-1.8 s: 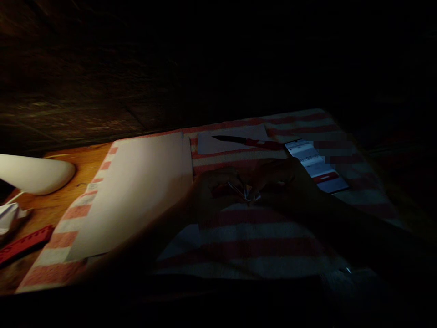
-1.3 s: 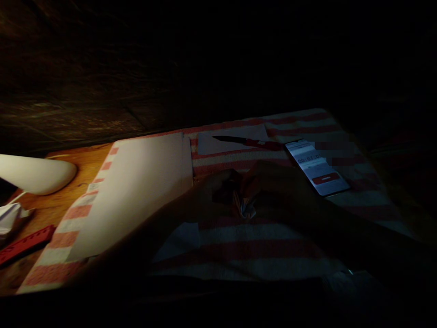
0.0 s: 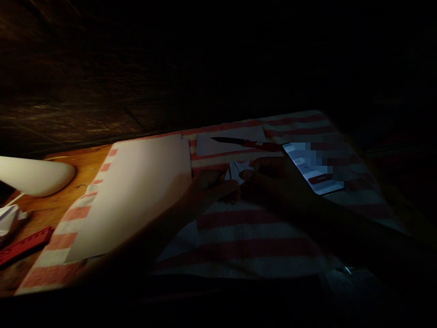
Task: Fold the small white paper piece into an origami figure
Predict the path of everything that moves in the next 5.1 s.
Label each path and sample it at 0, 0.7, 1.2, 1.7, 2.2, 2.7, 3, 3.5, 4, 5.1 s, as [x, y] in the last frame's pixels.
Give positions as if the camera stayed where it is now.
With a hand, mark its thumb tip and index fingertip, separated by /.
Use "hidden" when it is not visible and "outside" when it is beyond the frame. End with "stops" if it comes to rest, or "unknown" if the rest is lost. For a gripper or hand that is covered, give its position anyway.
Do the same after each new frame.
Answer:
small white folded origami paper: [237, 172] [237, 178] [239, 196] [245, 202] [241, 196] [237, 181] [235, 178] [236, 179] [241, 178] [238, 179]
left hand: [242, 185]/[238, 190] [242, 190]/[237, 195] [237, 194]/[243, 188] [241, 202]/[237, 204] [240, 198]/[241, 199] [243, 197]/[238, 194] [241, 192]/[236, 192] [244, 193]/[235, 195] [247, 191]/[238, 190] [240, 177]/[234, 174]
right hand: [240, 173]/[251, 185] [238, 189]/[243, 187] [253, 198]/[247, 196] [248, 205]/[243, 199] [243, 203]/[230, 193] [240, 191]/[248, 197] [239, 187]/[248, 193] [242, 186]/[254, 193] [242, 182]/[250, 188] [236, 174]/[247, 189]

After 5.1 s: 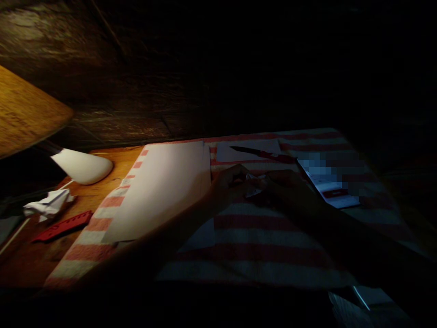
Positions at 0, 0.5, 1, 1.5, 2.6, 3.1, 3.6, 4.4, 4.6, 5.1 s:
small white folded origami paper: [255, 185] [249, 184] [255, 179] [256, 185] [261, 190] [259, 194] [258, 198] [260, 199] [257, 196] [260, 174]
left hand: [258, 183]/[251, 180] [246, 172]/[241, 174] [242, 168]/[239, 171] [251, 180]/[253, 176] [253, 184]/[260, 186] [244, 183]/[252, 190] [252, 191]/[253, 193] [254, 192]/[260, 194] [257, 193]/[260, 183] [254, 181]/[249, 178]
right hand: [255, 180]/[263, 195] [261, 180]/[266, 181] [262, 177]/[260, 173] [265, 181]/[260, 176] [264, 185]/[263, 185] [263, 187]/[266, 185] [259, 195]/[259, 189] [261, 195]/[259, 184] [260, 194]/[257, 184] [260, 183]/[269, 177]

